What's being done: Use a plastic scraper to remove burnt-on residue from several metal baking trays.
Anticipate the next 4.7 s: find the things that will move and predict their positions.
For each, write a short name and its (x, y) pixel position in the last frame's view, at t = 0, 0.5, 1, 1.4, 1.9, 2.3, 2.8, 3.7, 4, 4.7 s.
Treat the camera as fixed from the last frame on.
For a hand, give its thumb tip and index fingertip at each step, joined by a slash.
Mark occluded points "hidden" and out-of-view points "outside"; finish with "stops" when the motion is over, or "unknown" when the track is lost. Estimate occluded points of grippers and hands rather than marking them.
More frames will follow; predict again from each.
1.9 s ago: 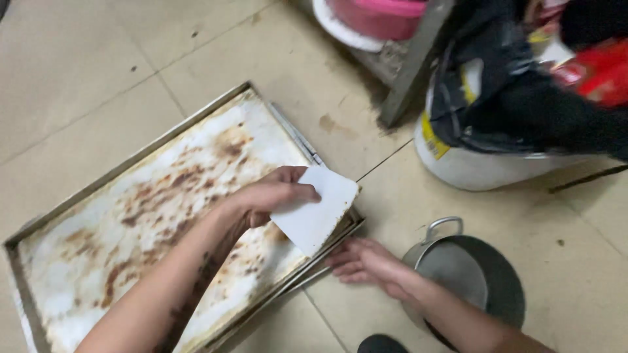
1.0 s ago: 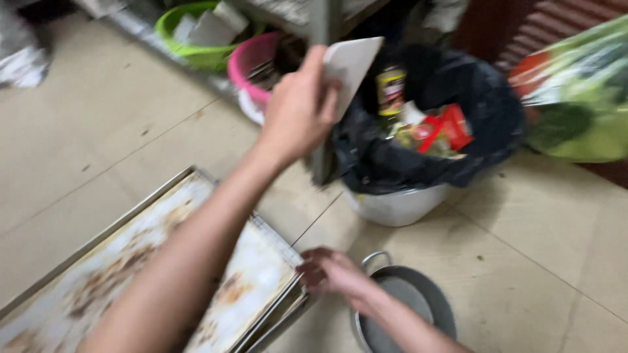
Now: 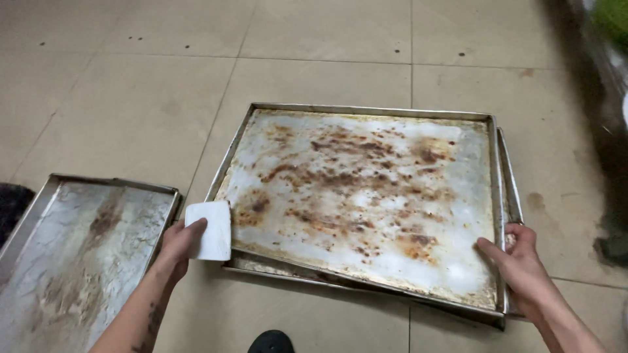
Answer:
white plastic scraper: (209, 231) (149, 223) (133, 261) (163, 234) (240, 209) (239, 194) (234, 209) (302, 192) (328, 193) (285, 165)
metal baking tray with dark brown streaks: (358, 201) (309, 102) (168, 94) (139, 111) stops
metal baking tray with orange-brown patches: (270, 269) (270, 269) (270, 269) (270, 269) (270, 269) (368, 195) (384, 201) (382, 203) (381, 203) (374, 207)
left hand: (201, 225)/(204, 223) (135, 223)/(136, 218) (117, 258)/(119, 253) (150, 230)/(155, 224) (238, 202)/(230, 198) (237, 188)/(229, 184) (233, 203)/(224, 189) (303, 195)/(294, 170) (330, 198)/(318, 173) (294, 164)/(286, 148)
right hand: (484, 243)/(507, 225) (373, 126)/(374, 93) (204, 92)/(202, 93) (247, 72)/(251, 68) (503, 194)/(517, 175) (501, 240)/(512, 224) (503, 247)/(518, 228) (525, 251)/(528, 236) (524, 251)/(527, 236) (525, 256)/(524, 241)

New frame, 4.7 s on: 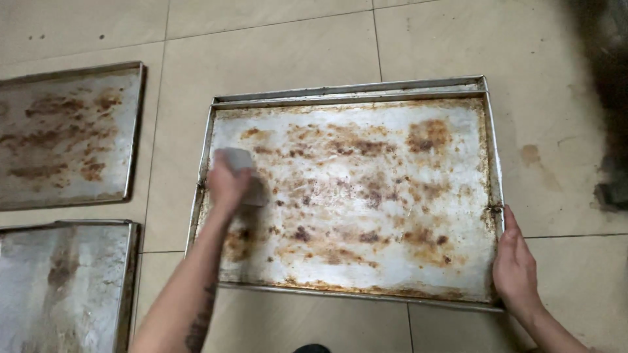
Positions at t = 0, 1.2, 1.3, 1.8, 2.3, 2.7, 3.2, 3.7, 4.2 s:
white plastic scraper: (239, 175) (372, 159) (291, 146) (353, 132) (286, 139) (391, 123) (441, 220) (464, 166) (363, 169)
metal baking tray with orange-brown patches: (348, 196) (358, 189) (362, 188) (357, 191) (377, 188) (401, 180) (433, 177) (459, 181) (416, 209)
left hand: (250, 172)/(236, 154) (372, 162)/(364, 140) (292, 144)/(280, 128) (348, 131)/(339, 113) (291, 134)/(280, 117) (395, 123)/(393, 92) (434, 225)/(442, 208) (454, 176)/(468, 151) (373, 180)/(369, 148)
right hand: (511, 232)/(510, 211) (517, 239)/(514, 219) (517, 240)/(515, 220) (513, 240)/(512, 220) (509, 244)/(510, 220) (511, 242)/(510, 217) (517, 236)/(507, 213) (517, 238)/(505, 213) (522, 244)/(508, 239)

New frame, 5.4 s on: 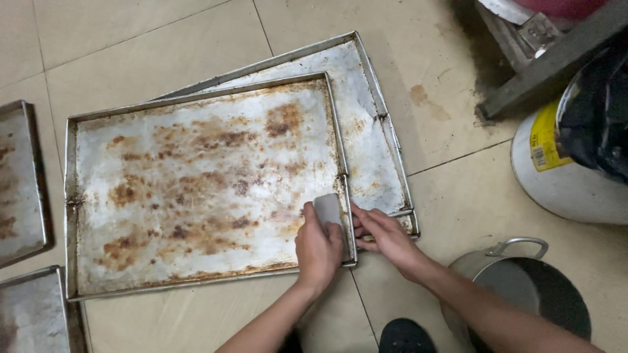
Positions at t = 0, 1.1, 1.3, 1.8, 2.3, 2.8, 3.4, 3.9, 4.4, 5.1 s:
white plastic scraper: (329, 218) outside outside outside (333, 118) (320, 96) (323, 150) (325, 175) (317, 180) (340, 197)
metal baking tray with orange-brown patches: (208, 188) (357, 133) (357, 133) (357, 133) (357, 133) (225, 114) (229, 133) (226, 145) (224, 160) (228, 173)
left hand: (333, 228)/(320, 209) outside outside outside (325, 129)/(315, 106) (317, 94)/(309, 73) (323, 150)/(324, 130) (329, 175)/(330, 154) (321, 184)/(324, 161) (337, 210)/(336, 188)
right hand: (362, 214)/(350, 208) (533, 233)/(497, 214) outside/(627, 203) (614, 207)/outside (404, 215)/(393, 202) (361, 224)/(361, 185) (361, 226)/(359, 187) (359, 224)/(356, 185) (356, 224)/(355, 185) (362, 218)/(357, 186)

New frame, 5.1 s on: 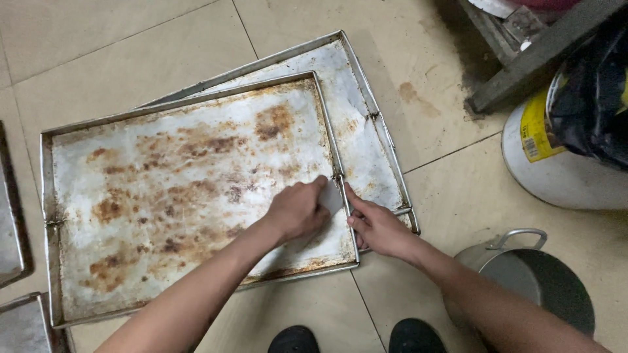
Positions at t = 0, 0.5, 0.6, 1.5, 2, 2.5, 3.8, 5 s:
white plastic scraper: (329, 200) (328, 217) (321, 199) (320, 225) (329, 224) (554, 105) (39, 288) (64, 338)
metal baking tray with orange-brown patches: (194, 196) (193, 202) (194, 204) (198, 194) (196, 205) hidden (202, 217) outside
left hand: (326, 215)/(324, 191) (320, 223)/(322, 200) (313, 208)/(315, 184) (322, 233)/(308, 216) (328, 222)/(318, 202) (534, 98)/(542, 54) (36, 298)/(29, 293) (55, 350)/(51, 351)
right hand: (352, 221)/(346, 188) (352, 219)/(345, 188) (351, 219)/(345, 188) (362, 236)/(353, 206) (365, 241)/(350, 215) (432, 231)/(430, 207) (325, 210)/(334, 212) (112, 1)/outside

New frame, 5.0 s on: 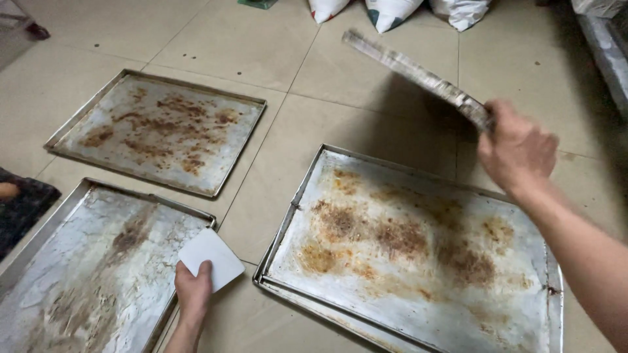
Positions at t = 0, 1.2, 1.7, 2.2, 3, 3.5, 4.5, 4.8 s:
white plastic scraper: (211, 260) (238, 271) (230, 277) (216, 266) (215, 268) (215, 282) (223, 280) (224, 280)
metal baking tray with orange-brown patches: (422, 78) (174, 118) (160, 124) stops
metal baking tray with three round burns: (407, 245) (407, 245) (407, 245) (407, 245) (451, 209) (576, 83) (353, 66) (233, 136)
left hand: (204, 265)/(195, 262) (233, 265)/(219, 269) (229, 267)/(210, 275) (219, 255)/(200, 262) (213, 258)/(196, 265) (211, 274)/(189, 276) (218, 272)/(203, 279) (219, 270)/(206, 279)
right hand: (492, 113)/(494, 104) (221, 130)/(220, 140) (290, 150)/(288, 158) (536, 319)/(558, 307) (625, 256)/(597, 254) outside (449, 107)/(449, 104) (327, 151)/(323, 150)

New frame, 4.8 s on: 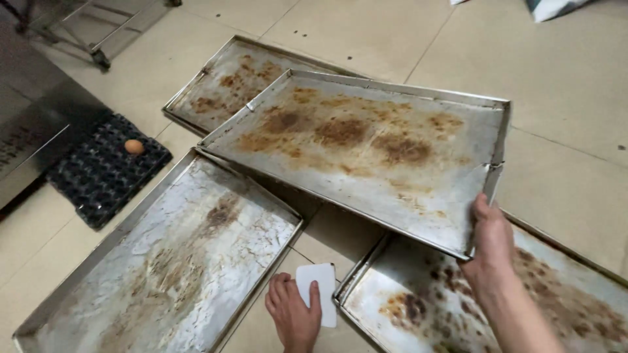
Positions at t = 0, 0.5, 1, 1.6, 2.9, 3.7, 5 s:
white plastic scraper: (316, 294) (317, 297) (312, 290) (312, 254) (310, 248) (533, 321) outside
metal baking tray with three round burns: (363, 147) (268, 101) (301, 123) stops
metal baking tray with dark speckles: (471, 299) (471, 299) (471, 299) (482, 314) hidden (589, 351) (596, 331)
left hand: (313, 283)/(298, 286) (315, 286)/(299, 285) (312, 283)/(291, 282) (307, 245)/(294, 249) (310, 243)/(298, 240) (528, 319)/(517, 279) outside
right hand: (485, 195)/(472, 189) (333, 121)/(331, 122) (527, 256)/(516, 252) outside unknown

